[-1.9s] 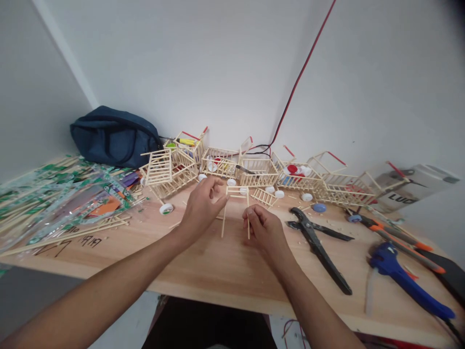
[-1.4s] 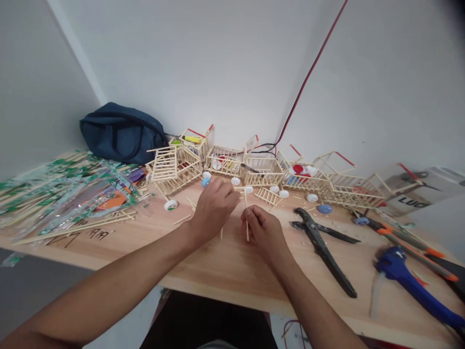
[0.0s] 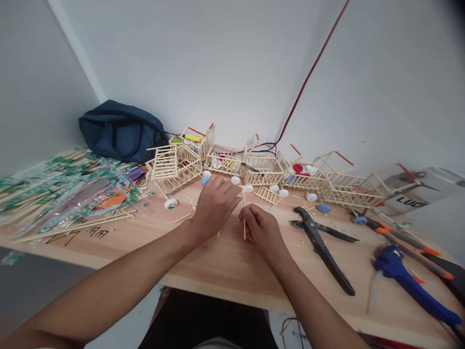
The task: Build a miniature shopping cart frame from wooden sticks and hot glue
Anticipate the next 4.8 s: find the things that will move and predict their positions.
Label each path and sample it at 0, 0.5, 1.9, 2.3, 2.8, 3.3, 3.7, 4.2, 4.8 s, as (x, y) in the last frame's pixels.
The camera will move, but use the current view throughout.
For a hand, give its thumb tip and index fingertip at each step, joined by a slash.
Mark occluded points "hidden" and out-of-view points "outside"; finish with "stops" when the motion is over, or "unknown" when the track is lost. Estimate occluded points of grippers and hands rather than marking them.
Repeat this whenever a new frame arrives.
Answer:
left hand: (241, 196)/(238, 196) (230, 190)/(227, 200) (241, 202)/(239, 209) (242, 203)/(240, 211) stops
right hand: (244, 209)/(242, 222) (252, 206)/(248, 217) (255, 204)/(249, 198) stops

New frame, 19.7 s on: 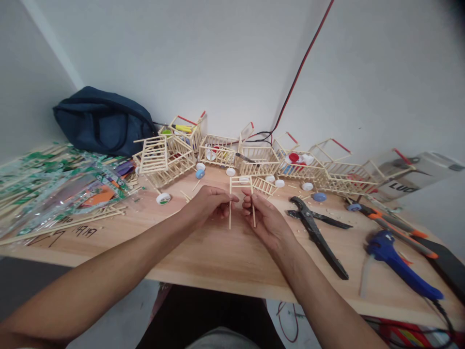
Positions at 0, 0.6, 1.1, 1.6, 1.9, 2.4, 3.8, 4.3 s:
ladder-shaped wooden stick frame: (241, 188) (241, 188) (239, 188) (217, 158) (214, 156) (218, 161) (223, 171) (225, 173)
left hand: (237, 197)/(240, 203) (237, 197)/(239, 203) (234, 195)/(236, 201) (211, 167)/(217, 170) (207, 166)/(215, 169) (209, 170)/(215, 173) (218, 180)/(219, 188) (219, 182)/(222, 187)
right hand: (251, 195)/(247, 191) (249, 196)/(245, 192) (247, 198)/(242, 195) (227, 193)/(223, 187) (211, 204)/(210, 205) (234, 172)/(232, 177) (232, 173)/(235, 179) (233, 175)/(236, 181)

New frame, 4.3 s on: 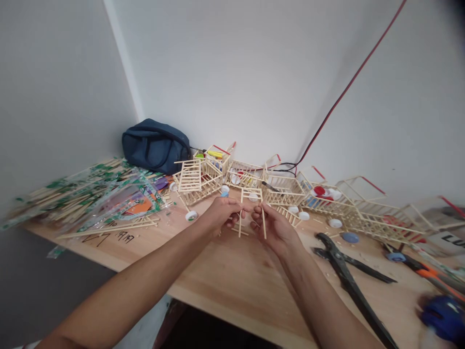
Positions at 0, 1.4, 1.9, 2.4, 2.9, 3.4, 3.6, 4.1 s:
ladder-shaped wooden stick frame: (252, 199) (248, 188) (249, 189) (249, 189) (252, 196) (259, 206) stops
short wooden stick: hidden hidden hidden hidden (271, 204) (257, 212) (257, 212) (261, 207)
left hand: (247, 207)/(249, 213) (240, 198)/(244, 200) (242, 200)/(246, 202) (242, 199)/(247, 203) (245, 205)/(249, 210) (256, 213)/(254, 221) (257, 215)/(256, 222) (255, 211)/(254, 221)
right hand: (260, 202)/(262, 207) (242, 219)/(239, 219) (241, 224)/(240, 225) (247, 220)/(245, 226) (276, 204)/(272, 205) (258, 212)/(257, 215) (259, 212)/(257, 215) (270, 210)/(267, 211)

